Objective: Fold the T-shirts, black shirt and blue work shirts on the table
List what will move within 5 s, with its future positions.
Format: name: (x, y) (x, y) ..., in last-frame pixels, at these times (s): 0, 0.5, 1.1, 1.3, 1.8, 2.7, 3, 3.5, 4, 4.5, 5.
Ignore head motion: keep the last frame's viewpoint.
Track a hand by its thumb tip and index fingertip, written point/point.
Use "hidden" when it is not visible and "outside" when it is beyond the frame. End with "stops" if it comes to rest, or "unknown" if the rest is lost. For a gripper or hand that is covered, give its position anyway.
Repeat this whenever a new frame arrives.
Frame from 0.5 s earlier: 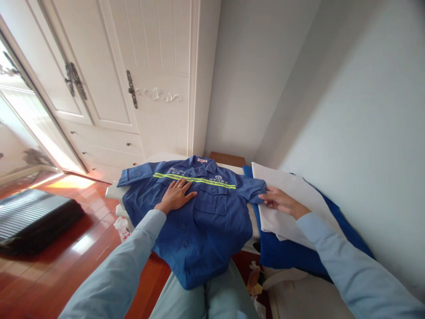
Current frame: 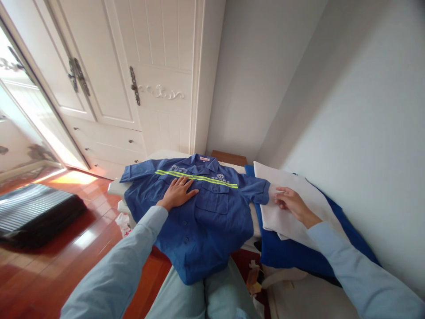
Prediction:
right hand: (274, 196)/(275, 189) (227, 196)/(225, 186) (229, 202)/(226, 191) (229, 202)/(225, 192) (229, 202)/(225, 192) (229, 202)/(225, 192) (229, 202)/(226, 192) (229, 202)/(225, 192) (229, 202)/(225, 192) (229, 202)/(225, 193) (255, 181)/(262, 177)

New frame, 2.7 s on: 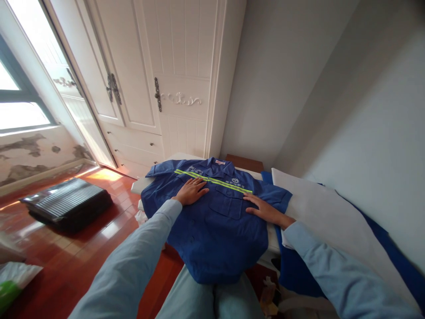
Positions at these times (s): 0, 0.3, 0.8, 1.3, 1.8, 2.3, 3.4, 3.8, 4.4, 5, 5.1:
blue work shirt with reflective stripe: (212, 214) (212, 214) (212, 214) (212, 214) (212, 214) (206, 213) (198, 212) (200, 212) (204, 212) (211, 213) (211, 212)
right hand: (244, 210)/(240, 199) (244, 210)/(241, 199) (244, 210)/(240, 199) (244, 210)/(240, 199) (244, 210)/(240, 199) (274, 189)/(282, 185) (236, 182)/(238, 172) (233, 196)/(238, 187) stops

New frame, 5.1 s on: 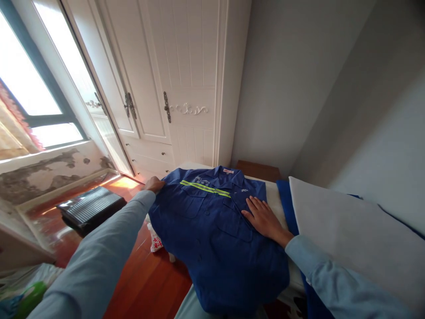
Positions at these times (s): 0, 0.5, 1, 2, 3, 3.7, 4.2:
left hand: (166, 183)/(161, 184) (181, 171)/(182, 163) (198, 189)/(197, 179) (197, 187)/(194, 180) (196, 186)/(193, 180) (156, 191)/(164, 187) (171, 262)/(173, 264)

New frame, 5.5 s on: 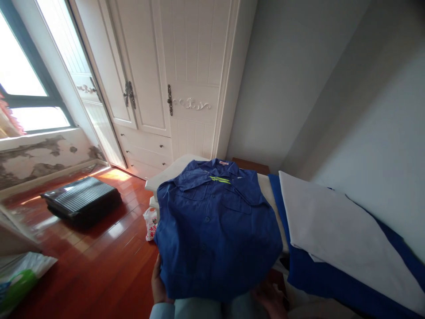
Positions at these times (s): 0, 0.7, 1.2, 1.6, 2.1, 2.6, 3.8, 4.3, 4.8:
blue work shirt with reflective stripe: (214, 229) (207, 247) (203, 251) (224, 222) (218, 189) stops
left hand: (162, 261)/(160, 248) (129, 264)/(133, 250) unknown
right hand: (252, 286)/(247, 275) outside/(288, 278) outside (314, 216)/(292, 207) (266, 181)/(265, 181) (230, 195)/(228, 182) (230, 212)/(227, 195) (217, 187)/(219, 178) (218, 187)/(220, 179)

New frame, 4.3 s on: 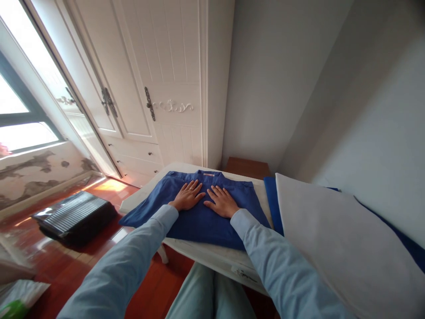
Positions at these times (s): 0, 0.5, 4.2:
blue work shirt with reflective stripe: (201, 209) (201, 209) (199, 253)
right hand: (204, 201)/(208, 189) (205, 201)/(208, 189) (224, 196)/(227, 191)

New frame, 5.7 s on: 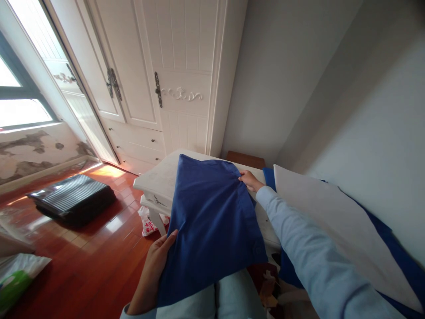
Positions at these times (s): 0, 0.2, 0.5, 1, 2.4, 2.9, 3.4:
blue work shirt with reflective stripe: (210, 224) (211, 224) (212, 225) (212, 224) (214, 231) (208, 225) (188, 223)
left hand: (181, 232)/(181, 237) (178, 235)/(179, 236) (177, 240)/(185, 237) (175, 241)/(176, 236) unknown
right hand: (236, 180)/(234, 176) (238, 180)/(236, 174) (238, 179)/(236, 174) (236, 178)/(236, 175) (200, 166)/(199, 165) (248, 250)/(250, 260) (245, 230)/(222, 236)

